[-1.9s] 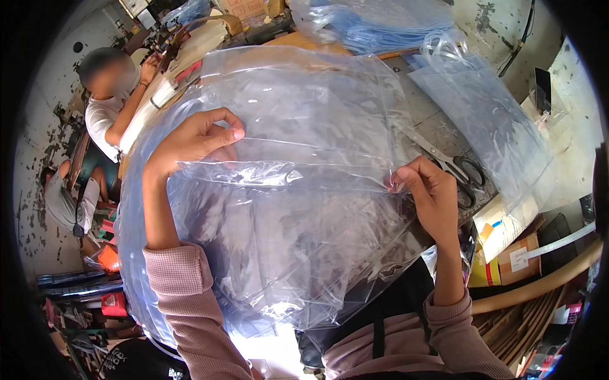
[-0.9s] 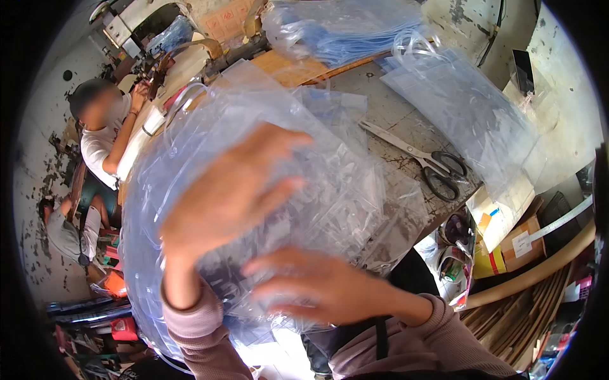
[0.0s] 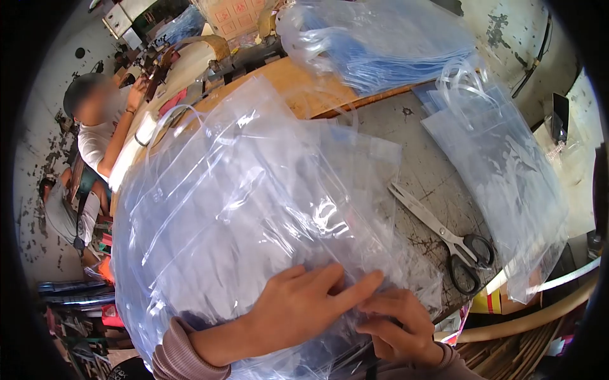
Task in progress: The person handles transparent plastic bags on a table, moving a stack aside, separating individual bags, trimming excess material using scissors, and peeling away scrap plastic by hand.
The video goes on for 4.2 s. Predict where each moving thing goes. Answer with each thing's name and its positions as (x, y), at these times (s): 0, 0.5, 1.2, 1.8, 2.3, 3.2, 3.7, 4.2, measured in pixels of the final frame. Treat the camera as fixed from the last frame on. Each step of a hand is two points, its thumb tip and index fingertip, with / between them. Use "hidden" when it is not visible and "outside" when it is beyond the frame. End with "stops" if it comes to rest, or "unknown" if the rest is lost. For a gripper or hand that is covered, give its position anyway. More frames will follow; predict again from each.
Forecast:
clear plastic bag with handles: (266, 204) (266, 198) (265, 200) (266, 213) (289, 210) (502, 181) stops
left hand: (336, 299)/(377, 270) (339, 300)/(378, 268) (328, 302)/(335, 294) (347, 307)/(335, 303) (374, 344)/(391, 327) (362, 348)/(380, 286) (336, 347)/(378, 287) (307, 336)/(324, 312)
right hand: (374, 322)/(361, 327) (371, 320)/(366, 324) (383, 291)/(409, 252) (412, 297)/(426, 276) (408, 341)/(425, 305) (557, 285)/(568, 265) (419, 318)/(430, 296) (368, 315)/(384, 289)

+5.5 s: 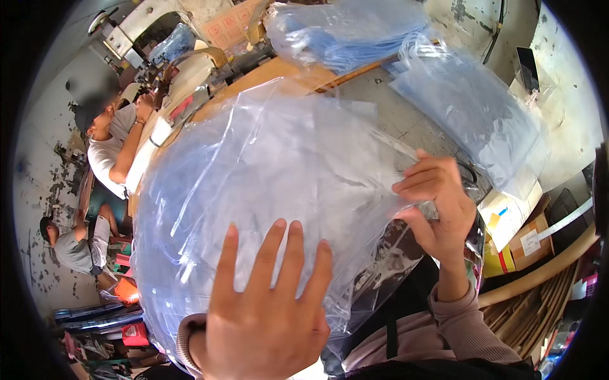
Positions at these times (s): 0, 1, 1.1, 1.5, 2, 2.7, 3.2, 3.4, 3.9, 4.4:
clear plastic bag with handles: (300, 180) (316, 201) (315, 203) (329, 205) (333, 205) (324, 201) (319, 203) (349, 235) (342, 245) (338, 240)
left hand: (272, 295)/(283, 253) (329, 252)/(327, 259) (329, 257)/(331, 261) (322, 262)/(330, 270) (321, 266)/(332, 270) (344, 264)/(357, 250) (249, 173)/(240, 153) (295, 188)/(291, 174) (311, 204)/(317, 194) (310, 209)/(310, 203)
right hand: (383, 216)/(405, 196) (373, 279)/(365, 278) (373, 280)/(367, 279) (379, 284)/(371, 284) (387, 283)/(390, 278) (417, 205)/(418, 179) (417, 216)/(421, 192) (420, 214)/(426, 180) (375, 191)/(365, 162) (384, 191)/(376, 179)

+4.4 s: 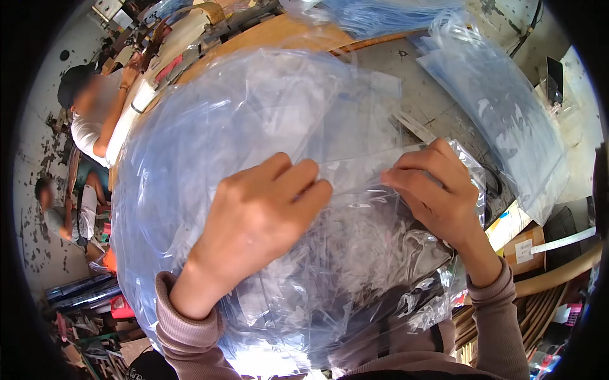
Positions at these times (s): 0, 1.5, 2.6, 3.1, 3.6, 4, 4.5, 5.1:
clear plastic bag with handles: (338, 247) (334, 239) (423, 218) (512, 116) (528, 102) (517, 114) hidden (503, 116)
left hand: (307, 206)/(307, 201) (253, 168)/(267, 161) (234, 149)/(250, 134) (240, 157)/(256, 139) stops
right hand: (402, 191)/(396, 177) (388, 180)/(408, 143) (526, 255)/(531, 216) (568, 173)/(575, 169) (580, 166)/(577, 159) (579, 184)/(577, 171) unknown

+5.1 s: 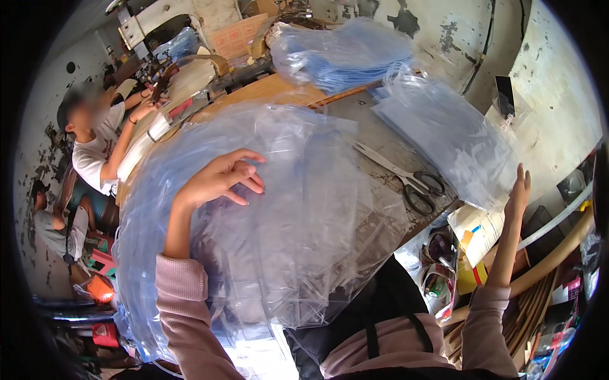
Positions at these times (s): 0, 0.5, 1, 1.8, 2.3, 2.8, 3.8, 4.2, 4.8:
clear plastic bag with handles: (452, 138) (441, 132) stops
clear plastic bag with handles: (281, 214) (281, 214) (281, 214) (281, 214) (266, 202) (313, 209) (319, 217) (345, 209) (292, 253)
black-handled scissors: (402, 177) (402, 177) (397, 171) (403, 161) stops
left hand: (257, 167)/(264, 162) (264, 159)/(263, 129) (279, 194)/(274, 139) (300, 198)/(278, 149) (287, 196)/(289, 163) (322, 257)/(334, 248) (321, 279)/(323, 269) (319, 283)/(326, 274) (320, 307)/(330, 267)
right hand: (516, 165)/(523, 169) (507, 158)/(526, 157) (393, 198)/(395, 186) (409, 193)/(405, 178) (409, 191)/(404, 176) (410, 191)/(408, 180) (397, 231)/(375, 221) (413, 223)/(434, 181) (361, 252)/(370, 196)

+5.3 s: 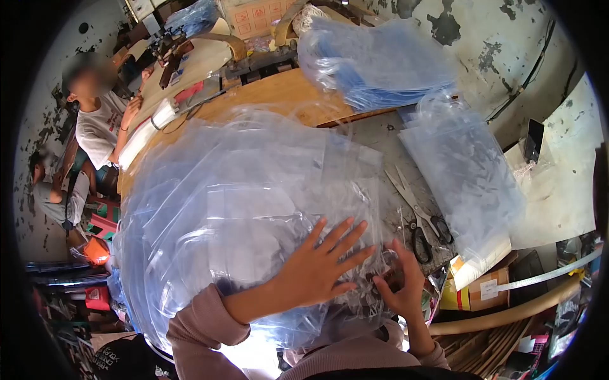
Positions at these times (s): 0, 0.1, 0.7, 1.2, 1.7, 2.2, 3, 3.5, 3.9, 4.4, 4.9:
right hand: (375, 279)/(395, 240) (374, 279)/(392, 241) (379, 275)/(388, 244) (384, 271)/(388, 248) (389, 269)/(389, 249) (395, 266)/(392, 250) (395, 265)/(391, 255) stops

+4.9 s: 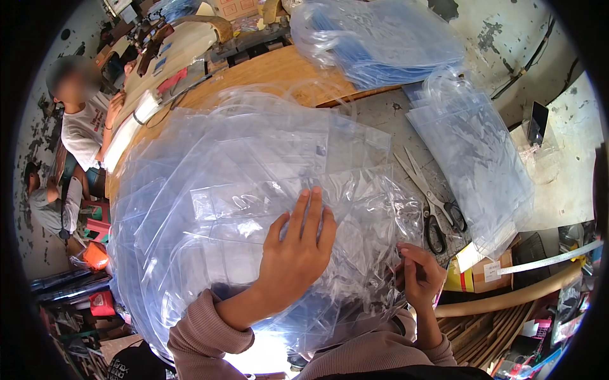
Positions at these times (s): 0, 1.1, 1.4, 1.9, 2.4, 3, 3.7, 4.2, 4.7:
clear plastic bag with handles: (309, 244) (308, 242) (307, 243) (307, 243) (320, 242) (480, 183) stops
left hand: (323, 231)/(321, 214) (322, 232)/(330, 203) (320, 232)/(332, 202) (321, 232)/(327, 208) (344, 246)/(374, 227) (334, 244)/(334, 199) (339, 258)/(336, 208) (336, 283)/(343, 214) (320, 262)/(334, 198)
right hand: (409, 257)/(403, 252) (408, 257)/(402, 251) (408, 257)/(403, 251) (408, 257)/(403, 250) (420, 258)/(416, 252) (525, 229)/(535, 216) (531, 232)/(539, 228) (363, 282)/(359, 271) (342, 274)/(334, 259)

